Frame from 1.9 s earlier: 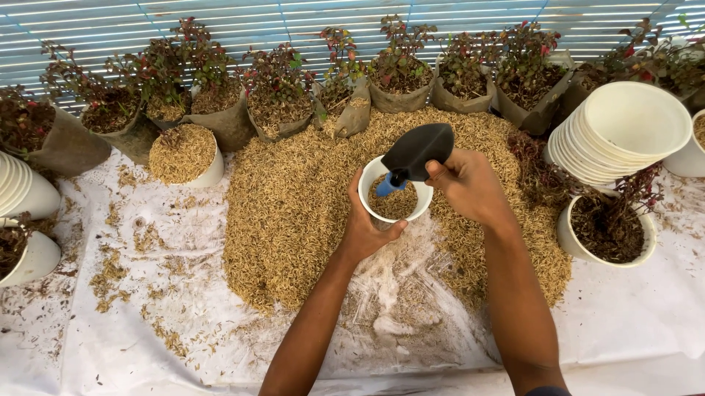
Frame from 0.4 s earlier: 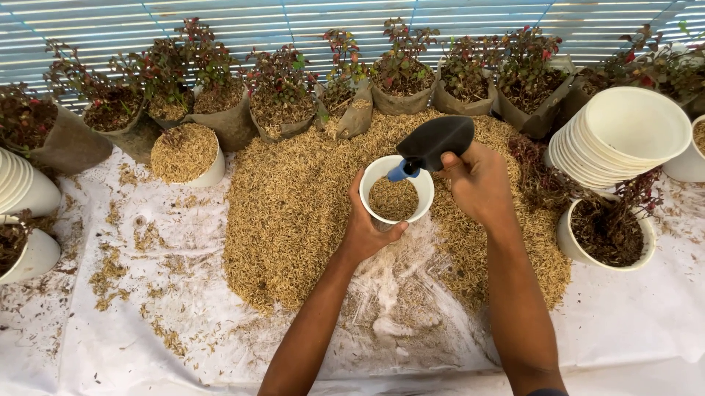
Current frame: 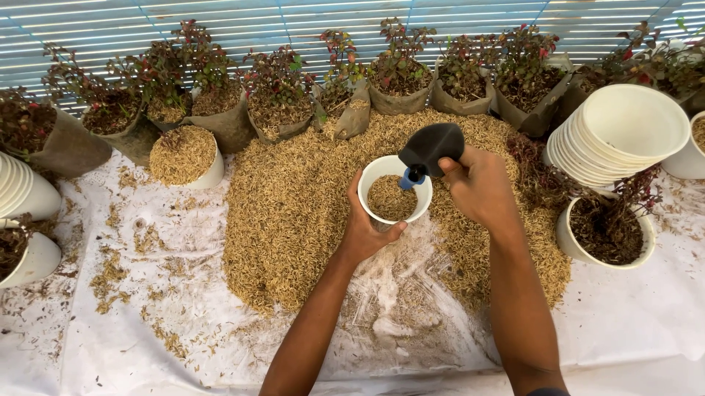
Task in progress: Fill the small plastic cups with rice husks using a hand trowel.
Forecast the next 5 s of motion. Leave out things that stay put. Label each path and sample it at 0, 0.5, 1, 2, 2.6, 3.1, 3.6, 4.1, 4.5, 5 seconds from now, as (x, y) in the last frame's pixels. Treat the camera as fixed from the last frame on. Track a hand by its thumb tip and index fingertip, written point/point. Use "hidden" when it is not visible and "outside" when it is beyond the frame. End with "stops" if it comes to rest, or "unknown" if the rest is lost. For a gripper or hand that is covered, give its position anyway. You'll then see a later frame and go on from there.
black hand trowel with blue handle: (424, 157) (418, 163) (430, 160) (424, 175) (411, 174) (425, 171) (428, 157) (416, 156) (409, 156) (401, 165)
right hand: (446, 162)/(439, 173) (441, 165)/(433, 173) (451, 163)/(445, 177) (449, 180)/(435, 181) (435, 182)/(421, 182) (447, 177)/(434, 181) (454, 166)/(442, 170) (438, 162)/(427, 169) (426, 160)/(422, 176) (427, 172)/(412, 168)

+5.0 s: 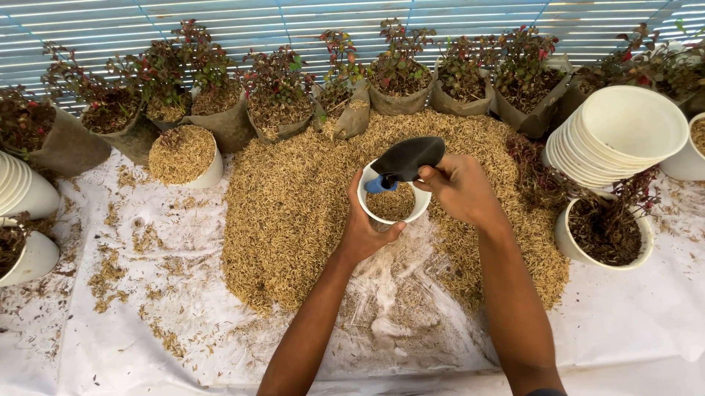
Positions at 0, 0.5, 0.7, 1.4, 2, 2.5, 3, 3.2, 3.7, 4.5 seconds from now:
black hand trowel with blue handle: (402, 166) (405, 177) (411, 178) (419, 183) (425, 166) (425, 152) (410, 159) (403, 164) (412, 162) (408, 158)
right hand: (429, 173)/(414, 169) (436, 181)/(418, 177) (437, 182)/(418, 179) (444, 187)/(434, 197) (445, 174)/(441, 189) (450, 160)/(436, 169) (432, 161)/(425, 179) (426, 167)/(417, 181) (436, 169)/(428, 184) (434, 164)/(420, 166)

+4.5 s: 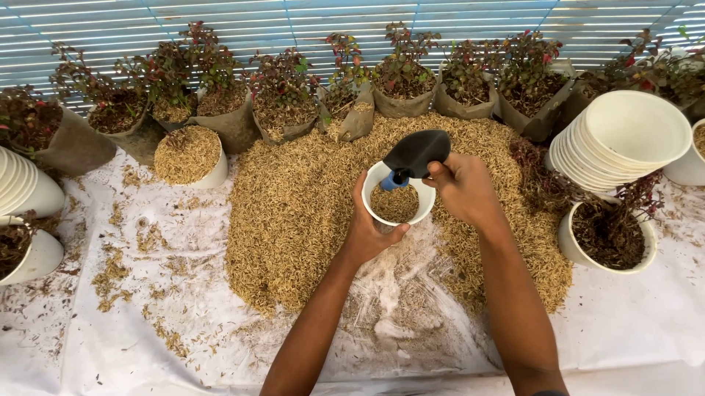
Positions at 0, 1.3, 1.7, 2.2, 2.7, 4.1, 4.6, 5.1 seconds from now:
black hand trowel with blue handle: (411, 161) (417, 164) (403, 170) (432, 155) (417, 167) (418, 158) (486, 159) (477, 208)
left hand: (408, 228)/(363, 171) (407, 229)/(362, 172) (409, 228)/(364, 171) (406, 228)/(361, 172) (408, 228)/(362, 171) (408, 229)/(364, 172) (405, 234)/(366, 178) (402, 240)/(363, 187)
right hand: (436, 167)/(422, 168) (442, 168)/(428, 174) (425, 171)/(411, 176) (459, 161)/(442, 163) (446, 171)/(429, 170) (433, 170)/(429, 173) (477, 149)/(464, 146) (502, 229)/(480, 214)

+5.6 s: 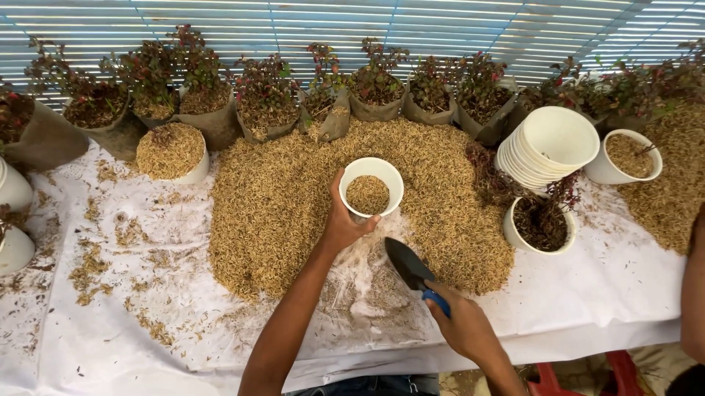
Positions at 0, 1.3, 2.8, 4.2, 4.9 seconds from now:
black hand trowel with blue handle: (419, 276) (426, 216) (428, 218) (393, 195) (413, 185)
left hand: (378, 218)/(342, 171) (382, 231)/(343, 178) stops
right hand: (428, 301)/(427, 282) (438, 241)/(435, 218) (436, 247)/(436, 230) (382, 201)/(388, 187) (409, 185)/(413, 187)

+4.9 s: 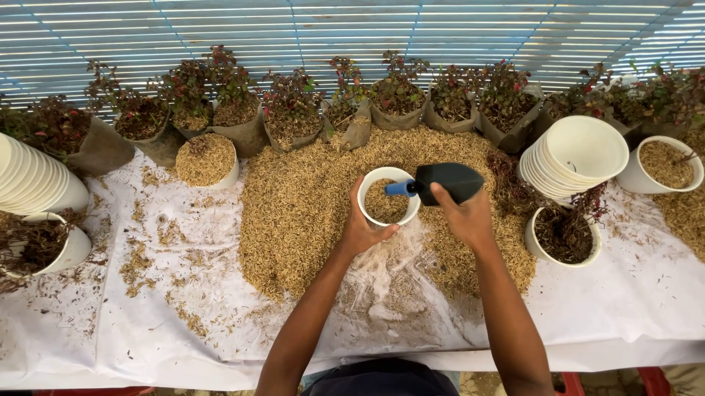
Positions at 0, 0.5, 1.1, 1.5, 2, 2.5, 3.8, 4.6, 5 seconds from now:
black hand trowel with blue handle: (434, 184) (429, 182) (421, 189) (423, 193) (421, 190) (425, 189) (421, 178) (420, 186) (422, 189)
left hand: (398, 230)/(360, 178) (398, 230)/(360, 177) (398, 230)/(361, 177) (398, 230)/(361, 176) (401, 230)/(362, 175) (399, 230)/(361, 176) (398, 237)/(378, 172) stops
right hand: (430, 184)/(434, 186) (431, 179)/(433, 172) (421, 185)/(421, 183) (425, 191)/(424, 183) (427, 195)/(426, 196) (439, 187)/(437, 198) (431, 178)/(429, 192) (432, 187)/(432, 202) (433, 188)/(433, 202)

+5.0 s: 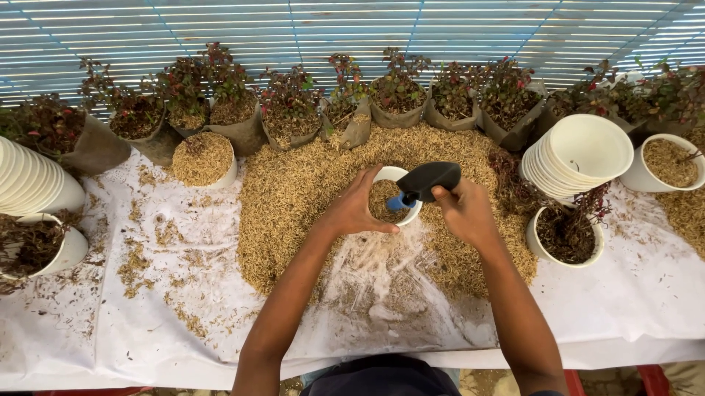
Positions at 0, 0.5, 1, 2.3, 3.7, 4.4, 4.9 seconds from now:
black hand trowel with blue handle: (421, 186) (422, 181) (421, 182) (409, 180) (414, 172) (447, 185) (442, 254)
right hand: (431, 185)/(432, 199) (432, 182)/(431, 194) (432, 187)/(439, 198) (416, 180)/(418, 194) (400, 180)/(402, 177) (450, 202)/(451, 181) (445, 278)/(443, 260)

